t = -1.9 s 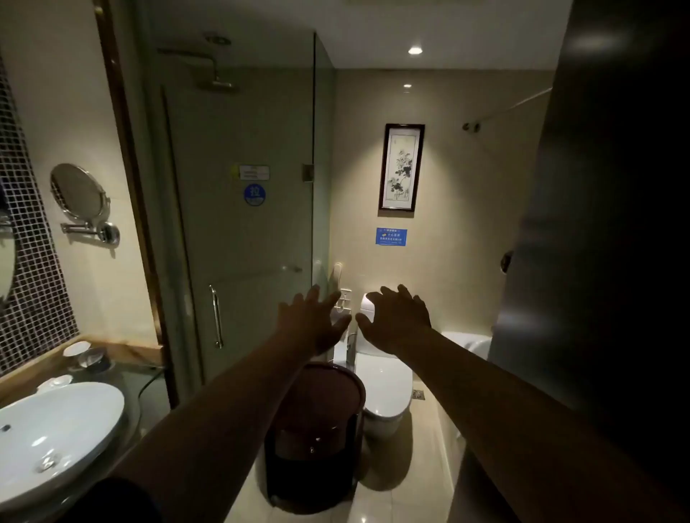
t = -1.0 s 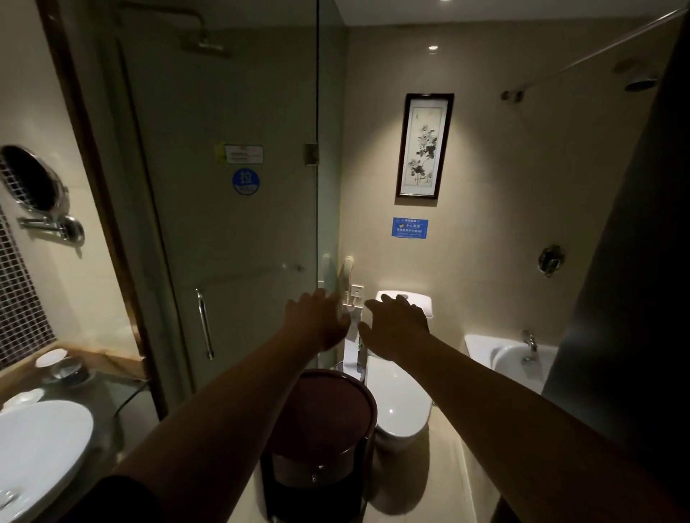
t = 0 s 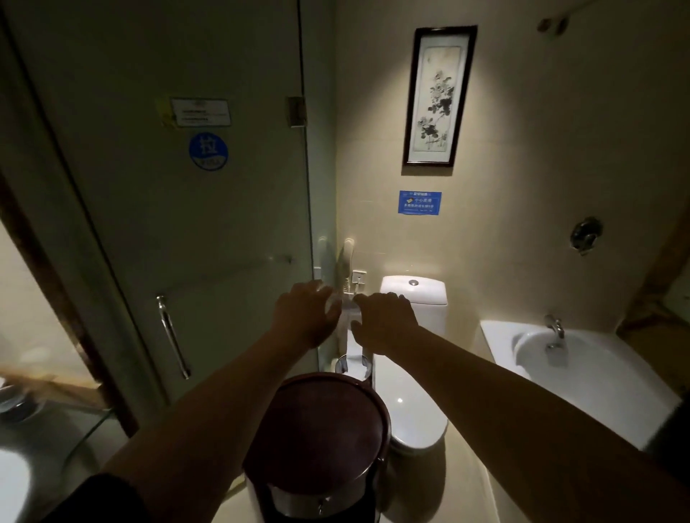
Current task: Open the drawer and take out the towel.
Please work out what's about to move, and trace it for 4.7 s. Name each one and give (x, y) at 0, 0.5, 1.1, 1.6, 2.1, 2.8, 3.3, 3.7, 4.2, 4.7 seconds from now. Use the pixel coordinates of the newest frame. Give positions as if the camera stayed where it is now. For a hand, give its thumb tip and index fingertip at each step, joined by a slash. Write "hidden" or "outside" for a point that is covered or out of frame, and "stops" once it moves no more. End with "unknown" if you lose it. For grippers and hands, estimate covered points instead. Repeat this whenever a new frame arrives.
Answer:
dark wooden drawer: (320, 500) (320, 500) (320, 500) (320, 500) (322, 499) (322, 502) (323, 500) (324, 499) outside outside
left hand: (340, 299)/(333, 291) (319, 312)/(313, 309) (306, 400)/(306, 392) (312, 494)/(314, 476) (307, 508)/(315, 478) (307, 507)/(313, 477) (315, 500)/(316, 476) (316, 500)/(315, 477) (312, 508)/(315, 479) (311, 514)/(314, 480)
right hand: (352, 323)/(355, 305) (327, 329)/(327, 310) (303, 415)/(307, 401) outside/(318, 508) outside/(318, 513) outside (318, 522)/(321, 519) (319, 521)/(321, 520) outside outside

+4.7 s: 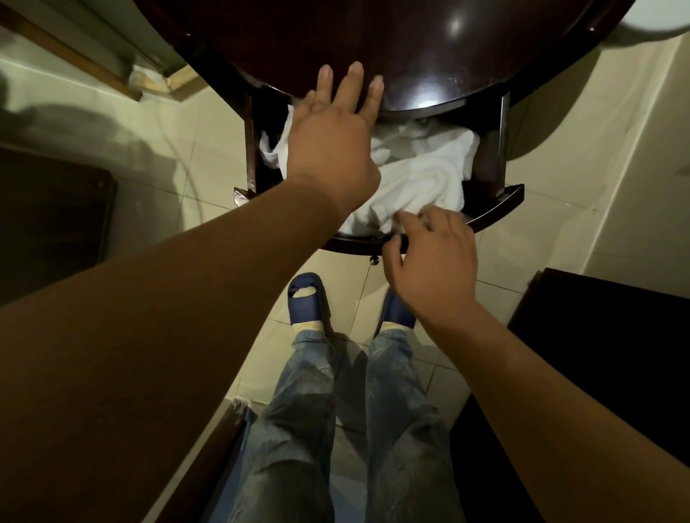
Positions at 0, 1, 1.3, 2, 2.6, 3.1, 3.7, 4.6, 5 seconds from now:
dark wooden drawer: (379, 194) (378, 210) (378, 210) (378, 210) (378, 210) (378, 210) (376, 211) (374, 151) (369, 116)
white towel: (394, 178) (378, 205) (378, 209) outside outside outside stops
left hand: (358, 152)/(371, 69) (351, 241)/(367, 170) (344, 214)/(343, 180) unknown
right hand: (397, 236)/(403, 221) (379, 252)/(422, 203) (402, 246)/(415, 204) outside (399, 30)/outside (371, 353)/(373, 233) (395, 316)/(366, 212) (414, 168)/(403, 84) (420, 126)/(403, 80)

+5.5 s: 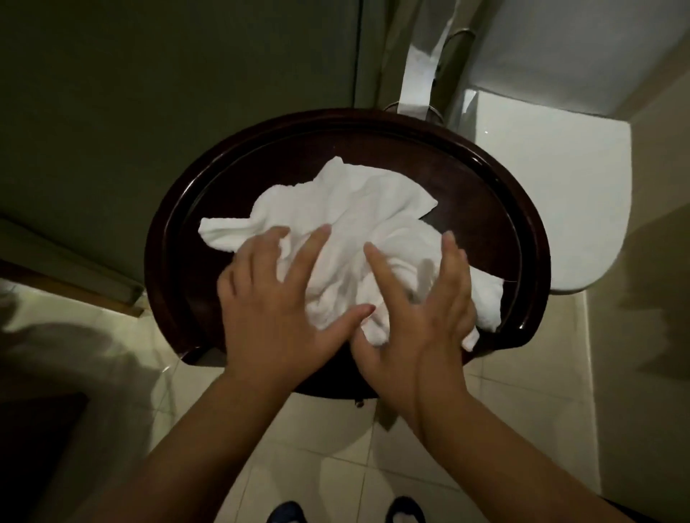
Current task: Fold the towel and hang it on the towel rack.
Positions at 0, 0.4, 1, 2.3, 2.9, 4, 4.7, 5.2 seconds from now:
white towel: (354, 243) (353, 267) (342, 198) hidden hidden outside hidden hidden
left hand: (369, 301)/(318, 227) (365, 302)/(325, 265) (342, 229)/(310, 194) unknown
right hand: (357, 321)/(378, 242) (360, 298)/(371, 251) (317, 216)/(327, 171) unknown

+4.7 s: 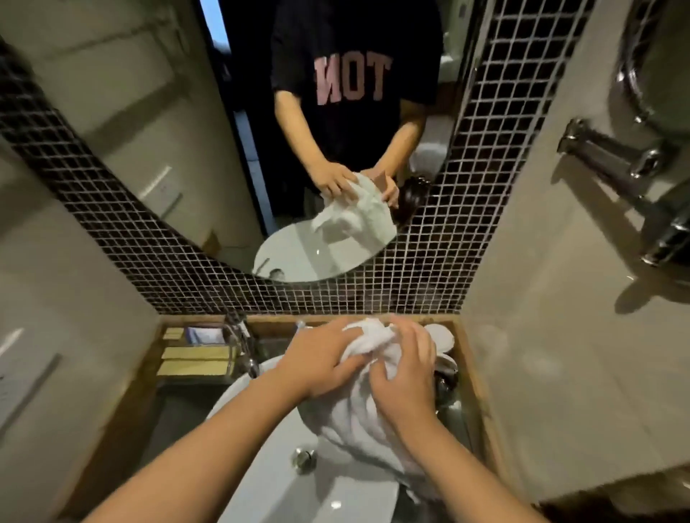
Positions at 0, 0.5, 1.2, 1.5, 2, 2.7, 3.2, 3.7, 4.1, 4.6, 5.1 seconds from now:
white towel: (361, 399) (405, 422) (461, 417) (464, 405) (439, 298) outside outside (81, 62) (66, 51) (187, 54) (217, 22)
left hand: (370, 352)/(371, 333) (410, 364)/(414, 358) (476, 353)/(479, 353) (487, 345)/(483, 350) (418, 147)/(446, 174) outside outside outside outside outside (89, 105)/(132, 87)
right hand: (380, 364)/(388, 321) (435, 429)/(425, 408) (485, 420)/(489, 390) (476, 427)/(501, 399) (446, 258)/(439, 218) outside unknown

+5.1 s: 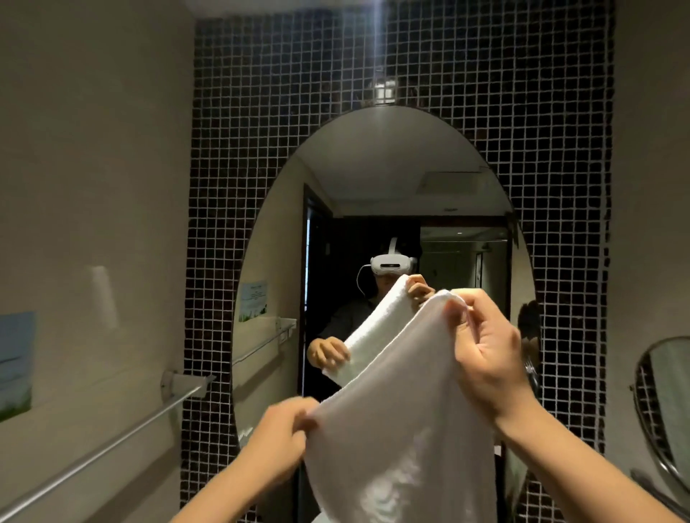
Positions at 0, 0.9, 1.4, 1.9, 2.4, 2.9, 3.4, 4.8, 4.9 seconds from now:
white towel: (408, 426) (372, 385) (397, 414) (403, 423) (402, 419) (368, 415) (358, 395) outside outside
right hand: (451, 303)/(441, 307) (408, 286)/(394, 293) (407, 297)/(401, 301) (433, 300)/(426, 298) (439, 311)/(435, 302) (422, 323)/(432, 315) (425, 272)/(440, 250) outside outside

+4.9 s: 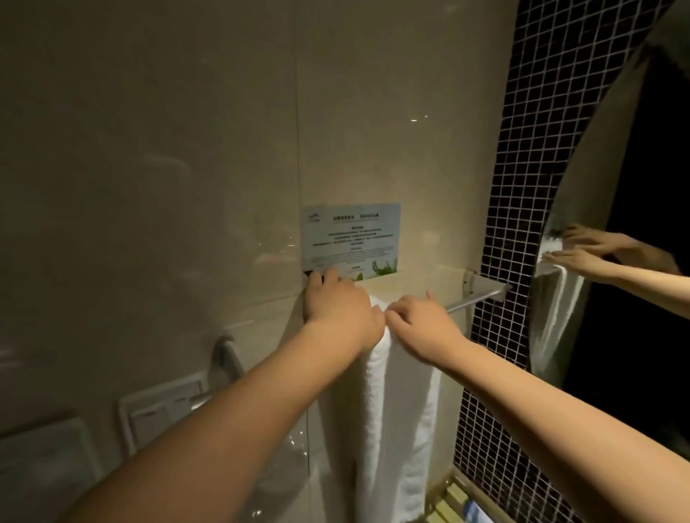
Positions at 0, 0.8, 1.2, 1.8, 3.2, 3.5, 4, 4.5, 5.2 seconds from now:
white towel: (397, 410) (398, 415) (413, 404) (460, 389) (465, 372) (463, 363) (458, 374) (461, 367) (481, 370)
left hand: (373, 301)/(343, 295) (394, 327)/(376, 330) (367, 313)/(374, 316) (437, 310)/(423, 310) (433, 300)/(439, 300) (461, 299)/(453, 295) (428, 294)/(432, 289) (445, 304)/(448, 301) (430, 300)/(433, 295)
right hand: (388, 312)/(388, 332) (421, 324)/(442, 312) (439, 310)/(436, 297) (446, 291)/(439, 294) (489, 290)/(474, 272) (483, 283)/(470, 270) (473, 276)/(467, 276) (498, 285)/(500, 290) (481, 277)/(480, 277)

